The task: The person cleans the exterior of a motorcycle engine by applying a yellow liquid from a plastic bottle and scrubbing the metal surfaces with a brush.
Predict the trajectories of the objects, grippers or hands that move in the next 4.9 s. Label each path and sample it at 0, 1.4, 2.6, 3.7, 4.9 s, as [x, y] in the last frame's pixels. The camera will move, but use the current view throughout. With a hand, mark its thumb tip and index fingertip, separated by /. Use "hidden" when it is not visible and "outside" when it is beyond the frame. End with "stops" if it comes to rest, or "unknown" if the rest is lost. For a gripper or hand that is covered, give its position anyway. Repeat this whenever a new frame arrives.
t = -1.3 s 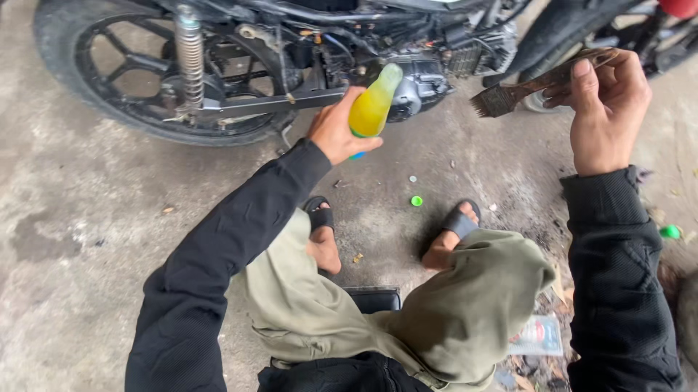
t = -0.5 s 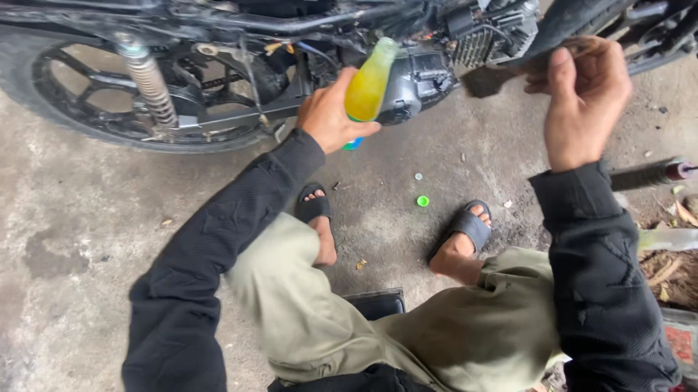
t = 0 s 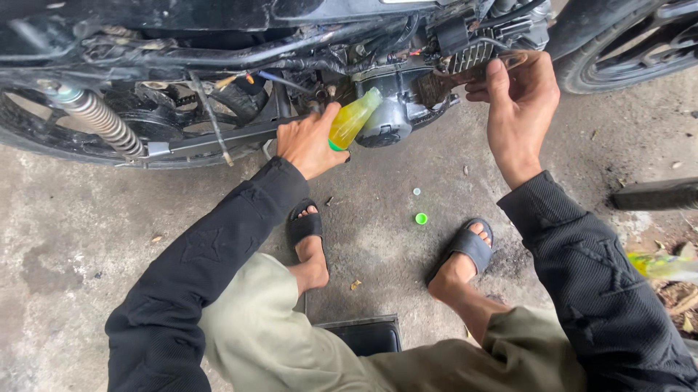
open plastic bottle of yellow liquid with blue label: [349, 123] [343, 119] [340, 117] [342, 135] [275, 185]
dirty wooden-handled paintbrush: [464, 77] [454, 78] [447, 74] [402, 103] [384, 109]
left hand: [346, 155]/[334, 111] [334, 153]/[335, 100] [335, 153]/[330, 102] [353, 167]/[342, 117] [292, 204]/[269, 160]
right hand: [494, 59]/[505, 66] [467, 72]/[476, 74] [459, 69]/[468, 70] [413, 119]/[413, 103] [400, 131]/[397, 120]

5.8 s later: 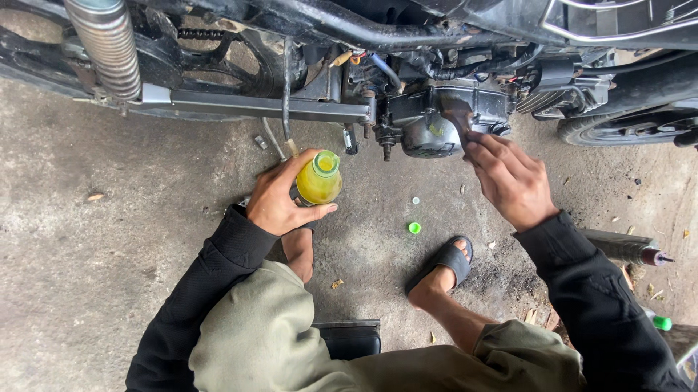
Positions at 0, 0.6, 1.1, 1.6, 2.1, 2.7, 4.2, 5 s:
open plastic bottle of yellow liquid with blue label: [318, 182] [324, 182] [327, 182] [325, 183] [329, 184] [338, 185] [320, 183] [324, 184]
dirty wooden-handled paintbrush: [464, 128] [470, 122] [459, 112] [472, 116] [504, 114] [509, 119] [400, 158] [412, 131]
left hand: [332, 207]/[322, 153] [338, 208]/[330, 154] [339, 208]/[330, 151] [336, 209]/[324, 151] [341, 211]/[331, 153] [348, 212]/[339, 154] [337, 210]/[327, 153] [338, 210]/[329, 154]
right hand: [474, 158]/[468, 150] [479, 152]/[473, 147] [465, 152]/[458, 147] [478, 160]/[471, 149] [513, 159]/[504, 145] [513, 156]/[508, 143] [407, 194]/[394, 189] [422, 168]/[406, 162]

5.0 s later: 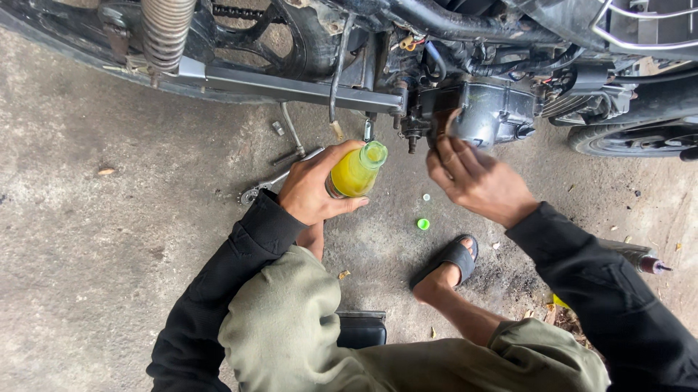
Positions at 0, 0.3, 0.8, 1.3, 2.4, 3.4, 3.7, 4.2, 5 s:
open plastic bottle of yellow liquid with blue label: [354, 173] [356, 173] [363, 174] [362, 174] [352, 172] [345, 168] [349, 168] [350, 169] [399, 155]
dirty wooden-handled paintbrush: [442, 126] [449, 118] [467, 101] [512, 106] [443, 117] [422, 122] [439, 140] [431, 153] [526, 145]
left hand: [366, 200]/[363, 144] [367, 202]/[364, 146] [372, 203]/[370, 148] [370, 204]/[367, 146] [364, 200]/[360, 142] [360, 195]/[352, 139] [361, 196]/[355, 138] [362, 198]/[356, 140] [405, 195]/[403, 130]
right hand: [448, 164]/[434, 157] [450, 153]/[436, 146] [493, 131]/[471, 124] [530, 117]/[540, 104] [426, 153]/[420, 147] [426, 153]/[417, 146] [444, 173]/[436, 167] [442, 185]/[430, 184] [538, 181]/[535, 165]

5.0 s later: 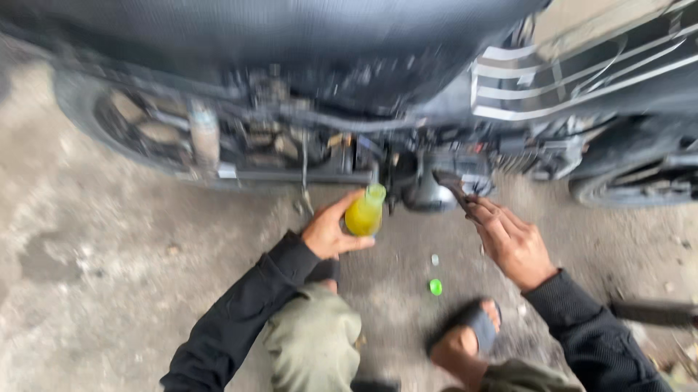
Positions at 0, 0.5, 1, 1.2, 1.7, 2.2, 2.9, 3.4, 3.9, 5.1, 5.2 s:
open plastic bottle of yellow liquid with blue label: [364, 213] [394, 202] [411, 200] [409, 193] [409, 183] [412, 180] [411, 188] [415, 193] [401, 203] [395, 229] [393, 228]
dirty wooden-handled paintbrush: [458, 193] [509, 164] [508, 168] [505, 167] [506, 174] [507, 173] [505, 174] [465, 186] [486, 183] [504, 174] [511, 179]
left hand: [373, 244]/[365, 194] [399, 234]/[395, 182] [413, 226]/[409, 186] [409, 219]/[405, 179] [403, 210]/[403, 170] [413, 213]/[403, 167] [416, 214]/[408, 171] [427, 219]/[418, 172] [415, 227]/[400, 177] [410, 252]/[391, 204] [408, 251]/[388, 202]
right hand: [477, 220]/[469, 207] [538, 166]/[546, 161] [514, 178]/[514, 169] [506, 175]/[507, 165] [509, 184]/[509, 174] [509, 184]/[509, 173] [511, 187]/[513, 176] [479, 222]/[468, 219] [508, 222]/[492, 209] [515, 200]/[509, 193] [526, 205]/[520, 198]

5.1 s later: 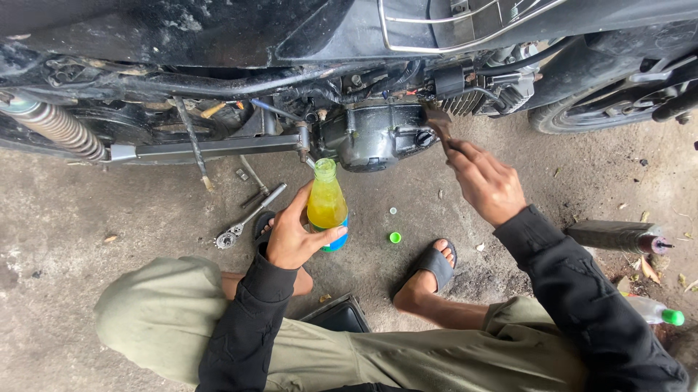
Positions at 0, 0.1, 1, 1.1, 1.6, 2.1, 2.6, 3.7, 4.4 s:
open plastic bottle of yellow liquid with blue label: [326, 205] [324, 204] [315, 211] [309, 211] [301, 214] [304, 213] [308, 212] [300, 214] [297, 214]
dirty wooden-handled paintbrush: [443, 132] [451, 137] [414, 121] [415, 121] [412, 115] [386, 128] [383, 130] [372, 129] [366, 134]
left hand: [344, 229]/[321, 176] [341, 229]/[318, 174] [334, 238]/[309, 183] [328, 239]/[302, 184] [323, 242]/[295, 189] [324, 240]/[297, 187] [329, 239]/[301, 186] [324, 243]/[294, 188] [321, 243]/[294, 191]
right hand: [455, 161]/[448, 154] [467, 165]/[460, 159] [403, 152]/[397, 139] [406, 147]/[400, 133] [399, 138]/[388, 123] [387, 165]/[373, 156] [394, 174]/[378, 164] [375, 176]/[364, 164] [369, 171]/[357, 160]

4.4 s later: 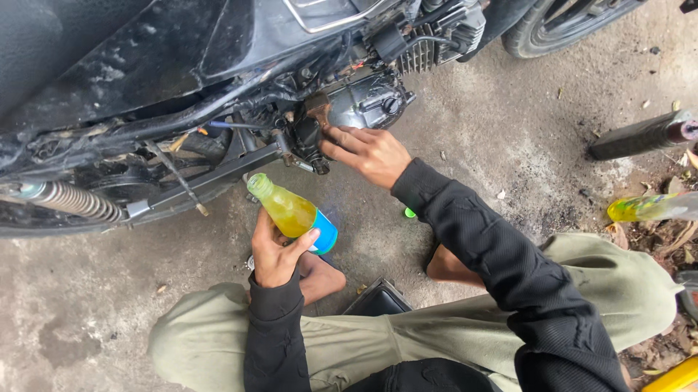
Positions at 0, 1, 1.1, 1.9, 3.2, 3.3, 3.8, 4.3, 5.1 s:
dirty wooden-handled paintbrush: [322, 118] [376, 125] [374, 130] [385, 128] [367, 132] [358, 131] [327, 142] [320, 151] [369, 129]
right hand: [336, 151]/[323, 144] [384, 160]/[377, 152] [383, 168]/[375, 161] [393, 166]/[387, 159] [375, 161]/[373, 148] [363, 158]/[356, 148] [335, 177]/[324, 173] [328, 192]/[323, 188] [381, 158]/[380, 146]

